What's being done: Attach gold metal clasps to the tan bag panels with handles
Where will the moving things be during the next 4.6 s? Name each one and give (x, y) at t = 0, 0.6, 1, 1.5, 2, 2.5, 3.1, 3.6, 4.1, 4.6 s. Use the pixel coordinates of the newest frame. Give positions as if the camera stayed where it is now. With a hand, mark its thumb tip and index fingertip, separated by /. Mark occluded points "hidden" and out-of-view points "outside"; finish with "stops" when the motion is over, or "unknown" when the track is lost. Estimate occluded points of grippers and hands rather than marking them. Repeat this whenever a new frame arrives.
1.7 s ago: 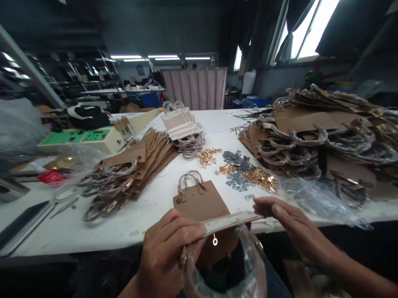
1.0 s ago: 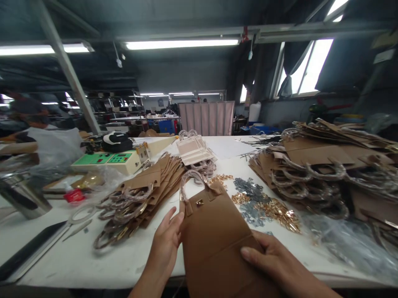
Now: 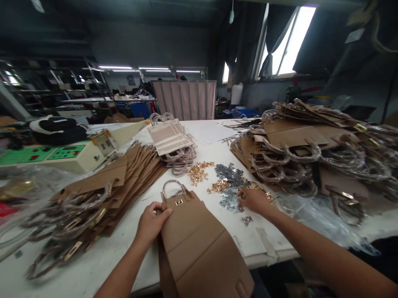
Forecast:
tan bag panel with handles: (199, 247) (193, 254) (189, 280) (196, 279) (195, 292) (195, 296) (206, 294) (201, 265) (209, 260) (213, 264)
gold metal clasp: (241, 195) (189, 221) (175, 243) (165, 236) (163, 238) (161, 241) (164, 235) (166, 231) (168, 234) (170, 238)
gold metal clasp: hidden hidden hidden hidden hidden hidden hidden hidden (255, 197) (264, 200)
left hand: (171, 208)/(164, 211) (160, 207)/(157, 205) (149, 240)/(151, 239) (147, 238)/(148, 229) (157, 249)/(156, 238) (158, 244)/(159, 239) (163, 245)/(162, 236) (164, 231)/(159, 229) (168, 240)/(158, 231) (165, 251)/(157, 238)
right hand: (242, 199)/(242, 197) (191, 223)/(189, 222) (179, 246)/(174, 253) (166, 241)/(168, 243) (167, 243)/(166, 249) (168, 247)/(162, 248) (172, 245)/(168, 241) (194, 226)/(197, 228) (259, 201)/(257, 199) (264, 206)/(258, 202)

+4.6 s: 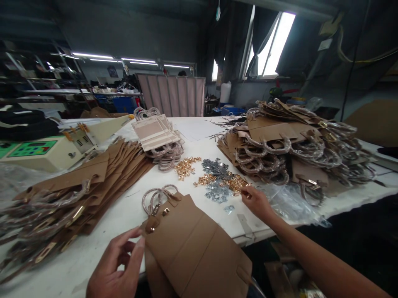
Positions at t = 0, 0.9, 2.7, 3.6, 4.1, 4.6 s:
tan bag panel with handles: (193, 248) (190, 251) (169, 238) (182, 244) (191, 245) (194, 258)
gold metal clasp: (151, 229) (149, 234) (146, 244) (152, 228) (149, 232) (149, 244)
gold metal clasp: (243, 190) (198, 238) (172, 225) (179, 197) (189, 192) (187, 203)
left hand: (145, 240)/(138, 231) (196, 244)/(202, 236) (186, 196)/(183, 194) (176, 200)/(173, 201) (177, 201)/(175, 200) (181, 206)/(182, 204)
right hand: (243, 195)/(238, 193) (199, 240)/(200, 251) (173, 227)/(172, 221) (182, 198)/(179, 200) (192, 197)/(188, 196) (193, 204)/(191, 207)

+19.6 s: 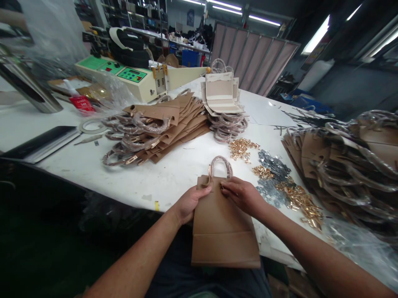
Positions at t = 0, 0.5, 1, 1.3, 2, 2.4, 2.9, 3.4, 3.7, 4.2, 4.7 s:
right hand: (225, 191)/(219, 188) (226, 191)/(220, 189) (226, 192)/(225, 196) (227, 192)/(225, 196) (223, 192)/(222, 193) (223, 192)/(223, 193) (221, 191)/(222, 192) (225, 193)/(227, 199) (224, 192)/(225, 196) (226, 193)/(223, 195) (229, 193)/(229, 199)

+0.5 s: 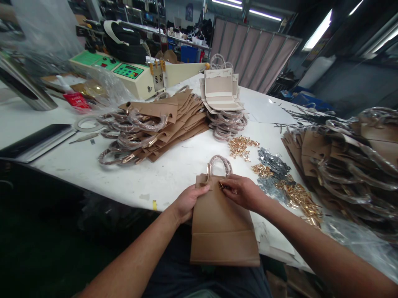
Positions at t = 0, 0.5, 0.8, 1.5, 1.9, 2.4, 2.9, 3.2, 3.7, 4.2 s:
right hand: (225, 190)/(219, 188) (225, 191)/(224, 195) (226, 191)/(224, 195) (222, 191)/(220, 191) (221, 191)/(221, 192) (219, 190)/(220, 191) (223, 192)/(226, 198) (223, 190)/(224, 195) (224, 192)/(221, 193) (228, 192)/(228, 198)

